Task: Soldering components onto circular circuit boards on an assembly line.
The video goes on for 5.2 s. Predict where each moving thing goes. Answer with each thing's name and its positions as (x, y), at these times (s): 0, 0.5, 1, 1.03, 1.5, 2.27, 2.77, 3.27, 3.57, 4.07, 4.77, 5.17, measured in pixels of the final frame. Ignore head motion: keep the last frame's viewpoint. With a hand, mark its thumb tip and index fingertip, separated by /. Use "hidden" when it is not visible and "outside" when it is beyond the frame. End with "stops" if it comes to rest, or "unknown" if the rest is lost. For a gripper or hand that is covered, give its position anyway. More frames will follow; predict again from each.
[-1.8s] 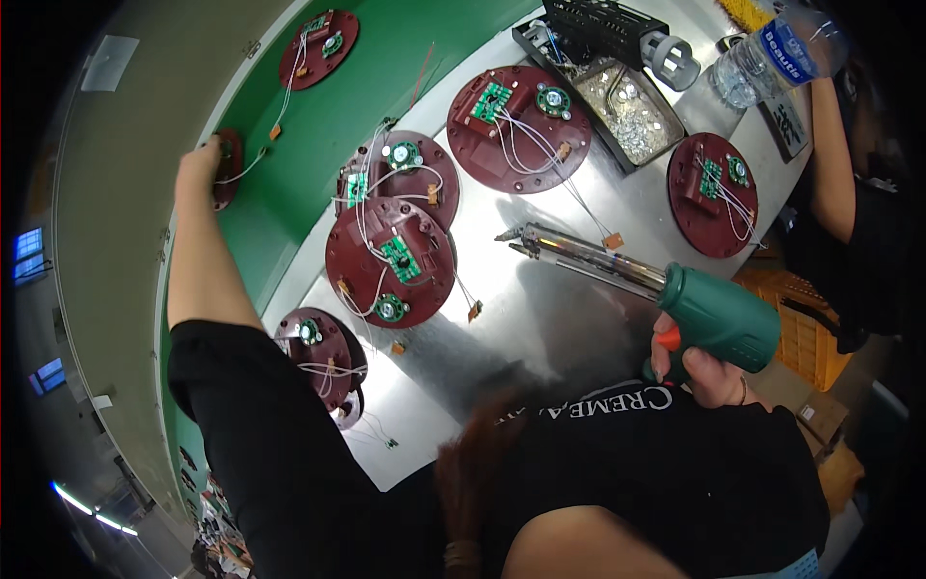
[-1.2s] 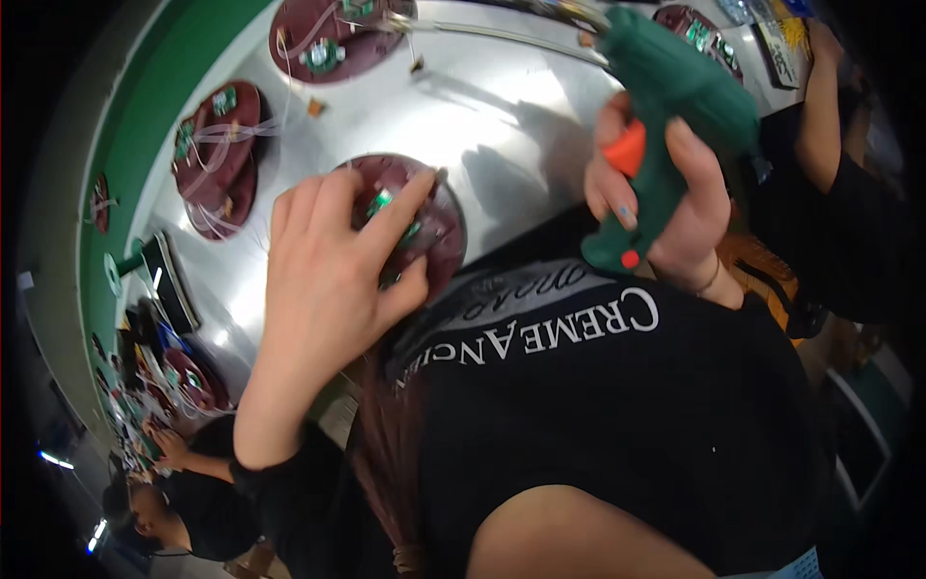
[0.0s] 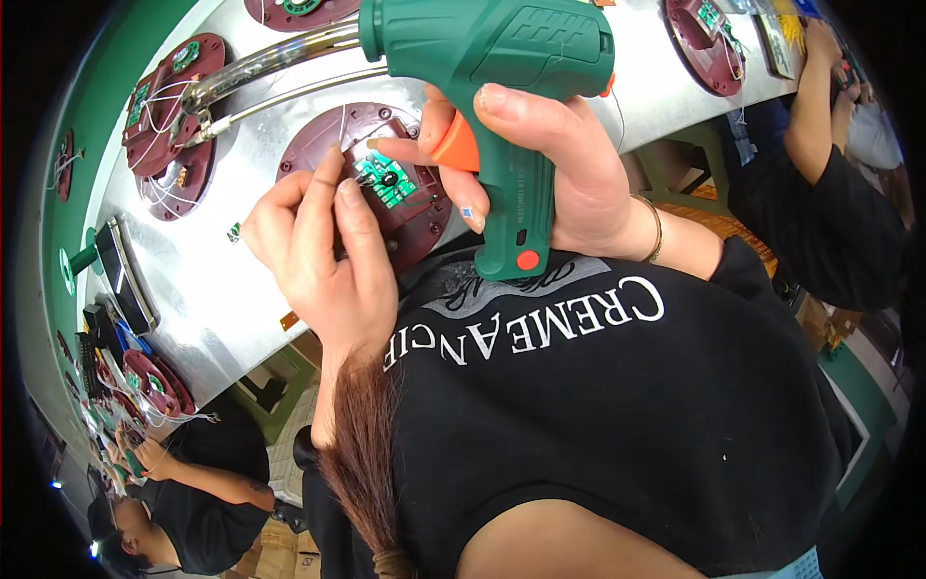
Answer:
green soldering gun: (485, 58) (438, 37) (600, 55) (616, 65) (652, 152) (652, 149) (645, 157) (646, 158) (649, 153) (643, 47) (418, 7) (377, 12)
left hand: (349, 187)/(340, 154) (349, 196)/(337, 180) (344, 186)/(336, 181) stops
right hand: (492, 84)/(431, 130) (442, 66)/(369, 137) (588, 102)/(513, 91) (605, 121)/(533, 94) (633, 221)/(589, 182) (641, 240)/(601, 191) (647, 247)/(604, 192) (653, 264)/(610, 202) (646, 246)/(603, 190) (657, 65)/(566, 62) outside/(374, 32) (359, 21)/(348, 75)

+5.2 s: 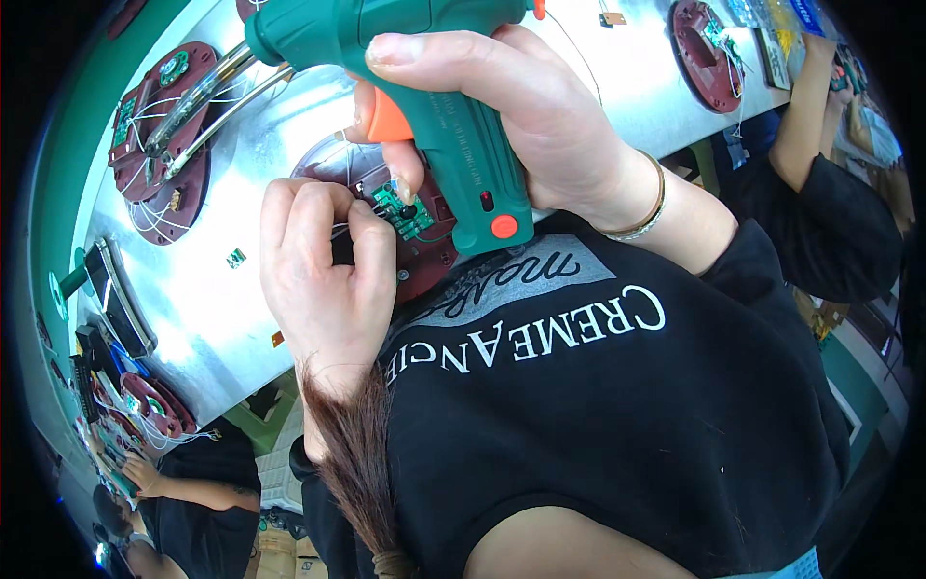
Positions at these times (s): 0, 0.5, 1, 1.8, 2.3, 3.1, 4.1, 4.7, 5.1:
green soldering gun: (398, 36) (389, 36) (653, 124) (655, 231) (662, 228) (681, 195) (730, 132) (793, 151) (764, 132)
left hand: (357, 208)/(349, 215) (350, 181)/(318, 167) (355, 220)/(348, 223) (348, 231)/(340, 230) unknown
right hand: (380, 47)/(363, 104) (380, 46)/(356, 116) (594, 194)/(574, 173) (625, 276)/(619, 218) (624, 263)/(616, 227) (661, 253)/(621, 197) (703, 148)/(703, 117) (781, 175)/(731, 96) (761, 184)/(683, 81)

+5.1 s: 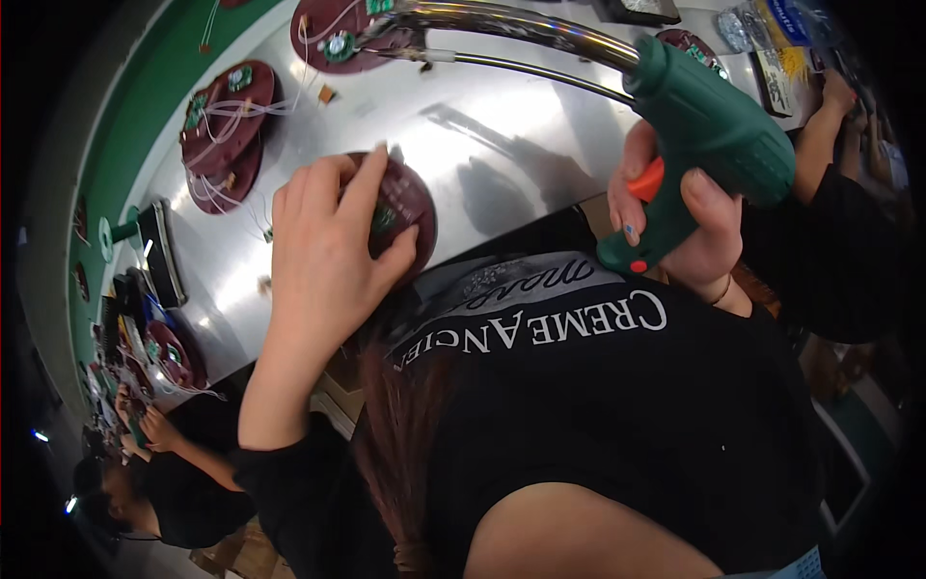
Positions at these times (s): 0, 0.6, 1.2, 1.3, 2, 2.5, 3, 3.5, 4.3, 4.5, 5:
green soldering gun: (705, 127) (620, 60) (627, 69) (639, 75) (639, 186) (636, 199) (641, 199) (639, 193) (596, 107) (524, 83) (532, 84)
maroon disc with circuit board: (370, 217) (445, 155) (443, 155) (442, 156) (405, 191) (401, 191) (402, 191) (402, 191) (398, 192) (393, 193) (392, 201)
left hand: (391, 233)/(372, 150) (413, 176)/(398, 148) (411, 125)/(408, 119) (387, 132)/(385, 123) (378, 193)/(372, 198) (377, 192)/(369, 199) (375, 192)/(368, 199) (377, 190)/(368, 198) (357, 215)/(359, 197) (363, 202)/(363, 186) (384, 179)/(372, 172)
right hand: (697, 172)/(632, 94) (628, 67)/(555, 70) (634, 77)/(574, 84) (641, 91)/(575, 81) (618, 241)/(587, 213) (614, 253)/(587, 211) (616, 251)/(589, 205) (611, 254)/(586, 206) (586, 143)/(536, 131) (515, 95)/(481, 122) (525, 100)/(469, 137)

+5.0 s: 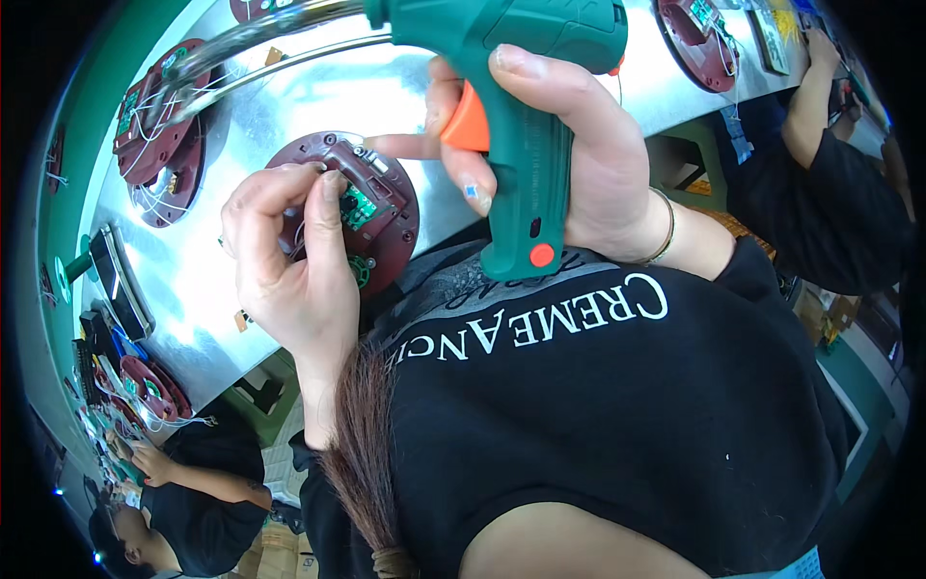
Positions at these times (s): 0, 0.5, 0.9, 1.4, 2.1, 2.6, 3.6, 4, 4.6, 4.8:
green soldering gun: (509, 36) (470, 34) (571, 117) (591, 148) (591, 135) (589, 150) (603, 83) stops
maroon disc with circuit board: (340, 213) (325, 232) stops
left hand: (330, 181)/(314, 176) (300, 222)/(292, 222) (299, 236)/(290, 236) (300, 239)/(290, 235) (299, 239)/(289, 240) (300, 239)/(290, 240) (297, 236)/(287, 240) stops
right hand: (503, 57)/(428, 115) (461, 53)/(390, 119) (539, 205)/(524, 193) (575, 247)/(544, 237) (577, 223)/(534, 224) (587, 242)/(540, 218) (617, 161)/(550, 106) (614, 157)/(551, 112) (609, 151)/(549, 116) (609, 148)/(550, 115)

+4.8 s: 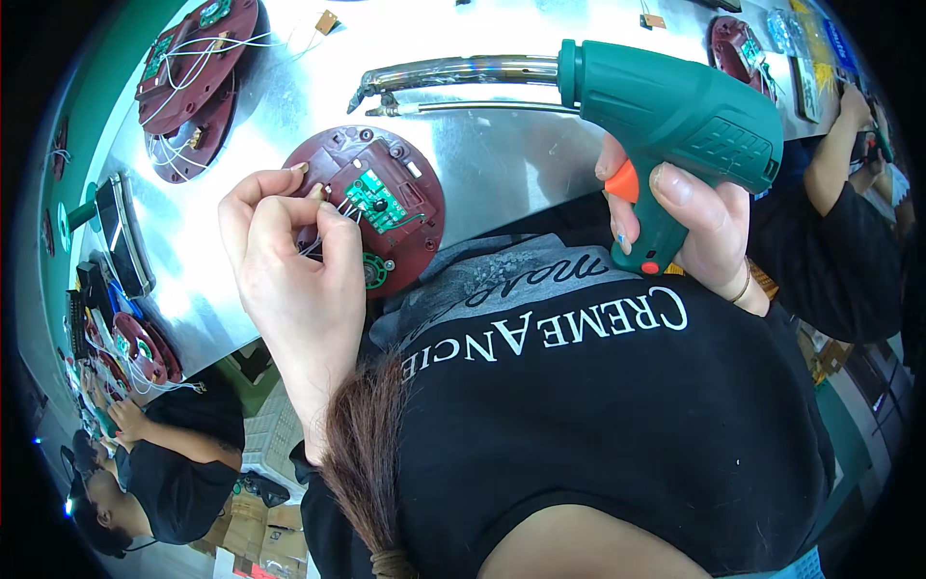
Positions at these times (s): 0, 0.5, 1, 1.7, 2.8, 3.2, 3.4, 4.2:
green soldering gun: (666, 110) (674, 118) (701, 132) (737, 109) (779, 102) (664, 68) (616, 46) outside
maroon disc with circuit board: (359, 210) (367, 210) (365, 207) (150, 6) hidden hidden hidden hidden
maroon disc with circuit board: hidden hidden hidden hidden (348, 150) (375, 161) stops
left hand: (323, 206)/(314, 212) (327, 208)/(319, 214) (345, 212)/(295, 166) unknown
right hand: (664, 173)/(607, 128) (670, 180)/(617, 122) (686, 185)/(642, 134) (723, 147)/(697, 86) (777, 143)/(708, 90) (669, 116)/(570, 68) (623, 87)/(524, 69) (484, 32)/(424, 62)

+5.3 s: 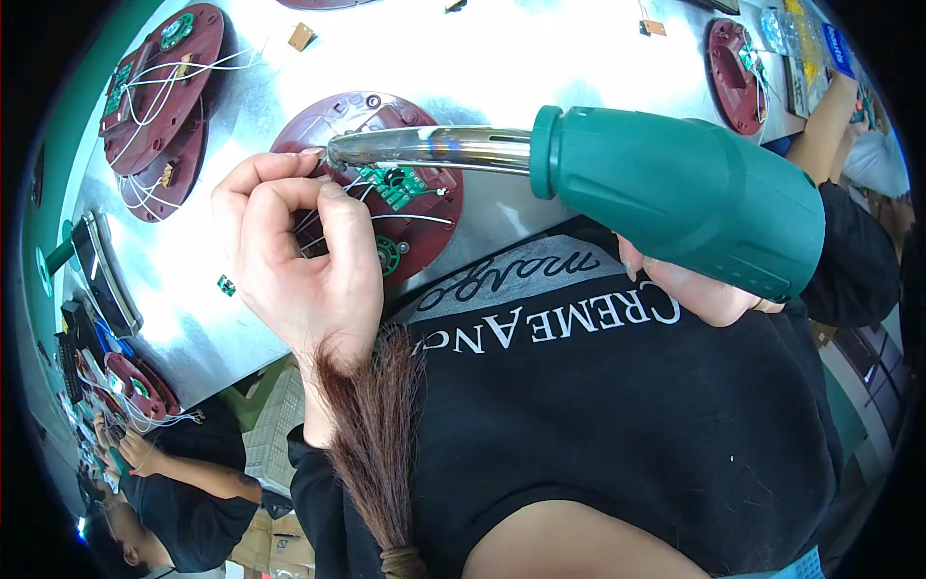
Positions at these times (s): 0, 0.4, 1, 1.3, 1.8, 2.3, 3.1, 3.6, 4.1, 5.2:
green soldering gun: (673, 185) (689, 201) (673, 218) (689, 203) (696, 153) (694, 156) (694, 165) (704, 158) (694, 164) (671, 205)
left hand: (330, 191)/(323, 197) (329, 191)/(323, 198) (330, 185)/(323, 195) (329, 185)/(322, 195) (329, 185)/(322, 195) (323, 182)/(315, 193) (315, 179)/(312, 189) (393, 222)/(390, 206) (316, 197)/(314, 188) (330, 179)/(322, 176)
right hand: (642, 266)/(619, 235) (650, 294)/(621, 252) (652, 301)/(615, 244) (664, 296)/(624, 227) (662, 243)/(610, 170) (675, 232)/(622, 143) (678, 232)/(625, 174) (686, 223)/(635, 158) (675, 229)/(623, 165) (623, 264)/(614, 235)

